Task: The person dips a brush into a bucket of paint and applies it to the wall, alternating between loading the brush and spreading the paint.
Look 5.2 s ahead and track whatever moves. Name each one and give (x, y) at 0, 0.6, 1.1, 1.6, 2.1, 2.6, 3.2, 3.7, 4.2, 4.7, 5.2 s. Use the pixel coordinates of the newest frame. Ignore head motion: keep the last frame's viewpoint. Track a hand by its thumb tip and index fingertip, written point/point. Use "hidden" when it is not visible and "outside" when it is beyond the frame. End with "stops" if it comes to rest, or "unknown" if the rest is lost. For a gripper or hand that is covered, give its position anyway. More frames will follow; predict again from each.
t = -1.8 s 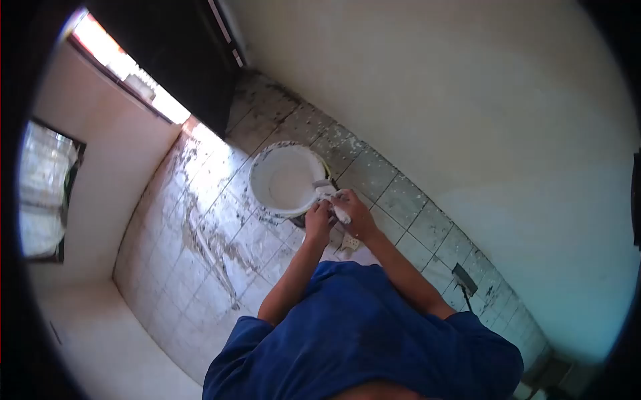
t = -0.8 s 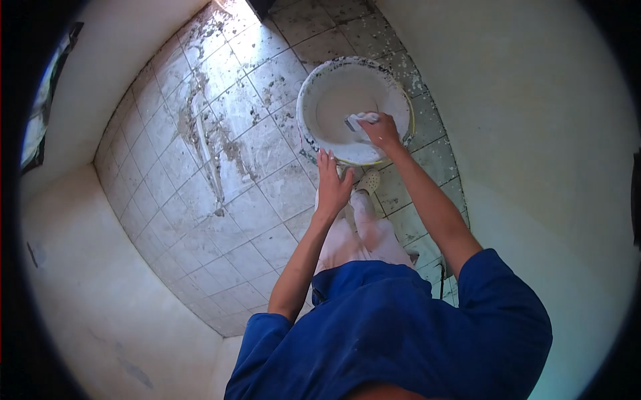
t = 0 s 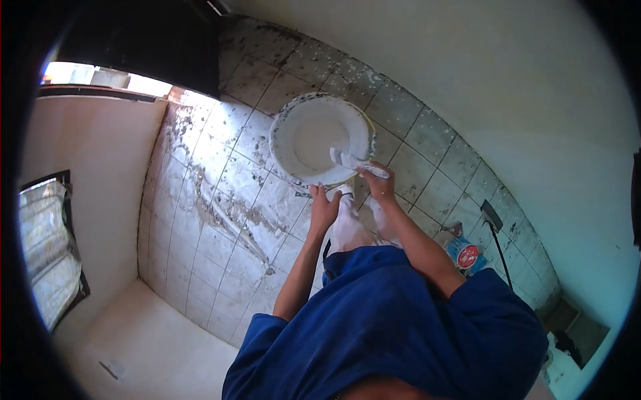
paint-covered paintbrush: (356, 163) (398, 136) (560, 123) (565, 121) (573, 125) (575, 128) (568, 130) (558, 103) (540, 59) (542, 69) (576, 133)
left hand: (340, 192)/(318, 184) (346, 188)/(327, 173) (442, 141)/(429, 118) (492, 128)/(479, 112) (490, 104)/(479, 89) (490, 107)/(480, 91) (489, 103)/(480, 88) (493, 103)/(483, 93) (491, 103)/(481, 92) (492, 108)/(483, 98) (496, 111)/(488, 102)
right hand: (360, 171)/(361, 167) (419, 147)/(411, 140) (559, 129)/(560, 127) (561, 124)/(565, 124) (568, 126)/(571, 126) (571, 131)/(575, 131) (566, 133)/(567, 133) (554, 107)/(555, 107) (534, 63)/(541, 64) (543, 81)/(545, 83) (572, 137)/(574, 138)

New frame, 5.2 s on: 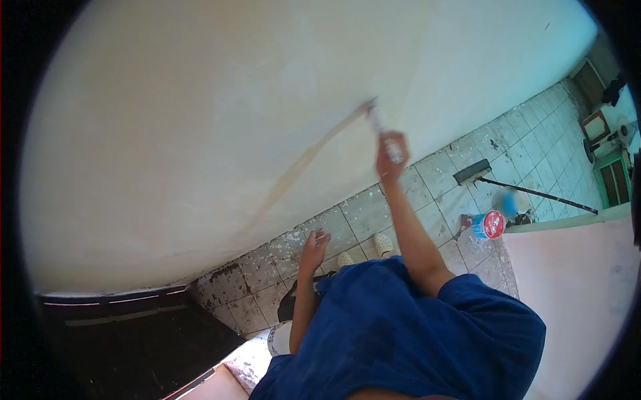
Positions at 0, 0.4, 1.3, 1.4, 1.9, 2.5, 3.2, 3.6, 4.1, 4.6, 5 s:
paint-covered paintbrush: (381, 128) (375, 131) (353, 122) (344, 124) (345, 160) (399, 224) (412, 302) (362, 346) (319, 367) (308, 349) (317, 346)
left hand: (328, 235)/(321, 230) (332, 233)/(324, 229) (322, 238)/(315, 234) (321, 240)/(315, 235) (322, 240)/(317, 236) (399, 237)/(401, 234) (407, 307)/(409, 299) (363, 355)/(362, 344) (324, 375)/(321, 371) (335, 357)/(320, 369) (335, 353)/(319, 371)
right hand: (384, 139)/(386, 137) (385, 136)/(386, 136) (362, 126)/(360, 124) (353, 133)/(356, 130) (357, 161)/(355, 159) (409, 232)/(405, 228) (442, 297)/(432, 295) (377, 348)/(370, 342) (327, 368)/(326, 364) (312, 347)/(309, 342) (316, 344)/(315, 341)

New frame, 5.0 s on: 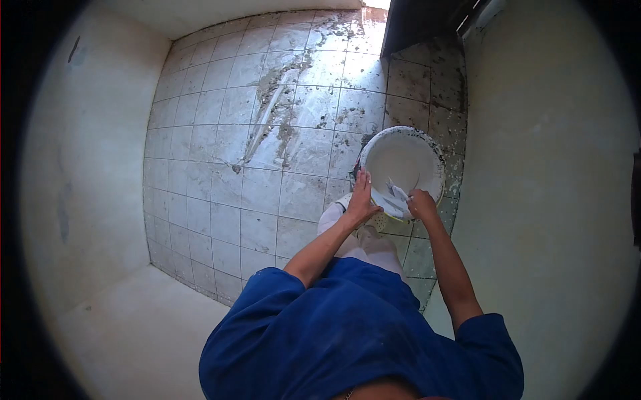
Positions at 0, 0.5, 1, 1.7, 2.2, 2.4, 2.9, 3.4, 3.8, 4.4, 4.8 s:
paint-covered paintbrush: (403, 196) (390, 188) (412, 200) (417, 214) (410, 218) (414, 218) (433, 297) outside outside outside hidden
left hand: (381, 209)/(367, 172) (380, 210)/(366, 172) (382, 210)/(370, 174) (382, 212)/(374, 174) (377, 212)/(373, 177) (379, 209)/(376, 176) (410, 226)/(417, 210) (419, 379)/(421, 377) (429, 397)/(432, 394) outside unknown
right hand: (409, 201)/(410, 199) (394, 189)/(396, 186) (415, 213)/(418, 212) (414, 231)/(417, 229) (404, 234)/(411, 232) (408, 233)/(415, 231) (422, 305)/(420, 301) outside outside outside unknown

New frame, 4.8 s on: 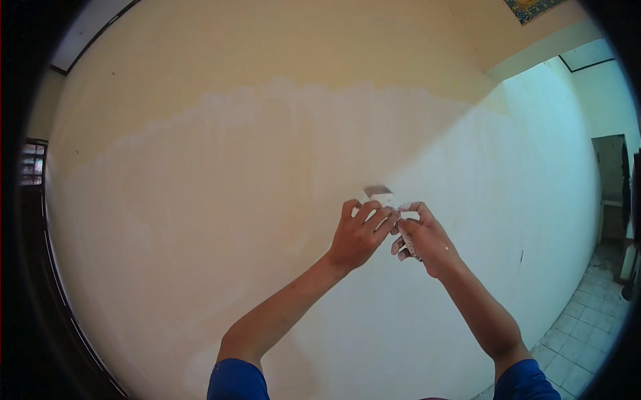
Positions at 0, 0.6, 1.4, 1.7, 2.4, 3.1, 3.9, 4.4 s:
paint-covered paintbrush: (395, 214) (380, 146) (386, 167) (367, 116) (349, 66) (329, 97) (308, 189) (313, 223)
left hand: (386, 225)/(393, 215) (364, 151)/(366, 145) (306, 169)/(302, 150) (315, 177)/(312, 159) (313, 216)/(313, 200) (309, 289)/(312, 272) (285, 283)/(288, 266) (282, 283)/(285, 266)
right hand: (402, 219)/(401, 212) (371, 154)/(365, 138) (375, 175)/(375, 170) (360, 125)/(361, 115) (339, 79)/(345, 70) (328, 106)/(327, 98) (310, 195)/(306, 185) (318, 221)/(310, 215)

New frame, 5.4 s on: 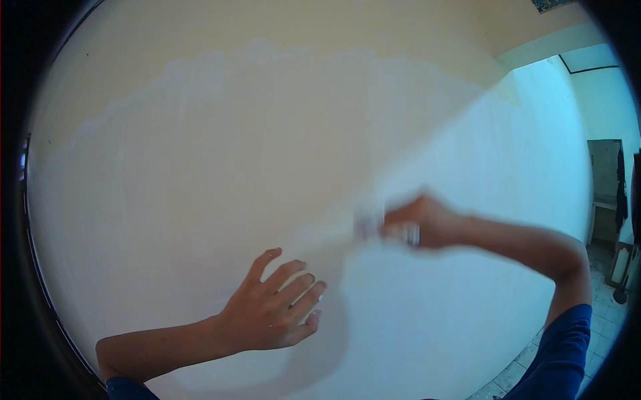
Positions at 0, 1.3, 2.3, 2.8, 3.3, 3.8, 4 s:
paint-covered paintbrush: (385, 228) outside hidden hidden hidden outside outside
right hand: (397, 233)/(379, 228) outside unknown

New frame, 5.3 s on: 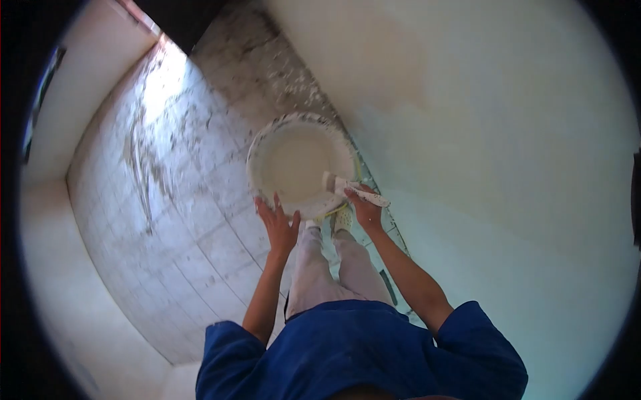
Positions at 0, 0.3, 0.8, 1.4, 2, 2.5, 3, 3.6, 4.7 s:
paint-covered paintbrush: (354, 189) (409, 202) (508, 356) outside hidden hidden hidden hidden hidden
left hand: (297, 214)/(274, 193) (302, 203)/(279, 180) (468, 241)/(483, 213) (537, 334)/(558, 322) unknown
right hand: (348, 193)/(350, 186) (419, 206)/(414, 197) (505, 363)/(511, 357) outside unknown

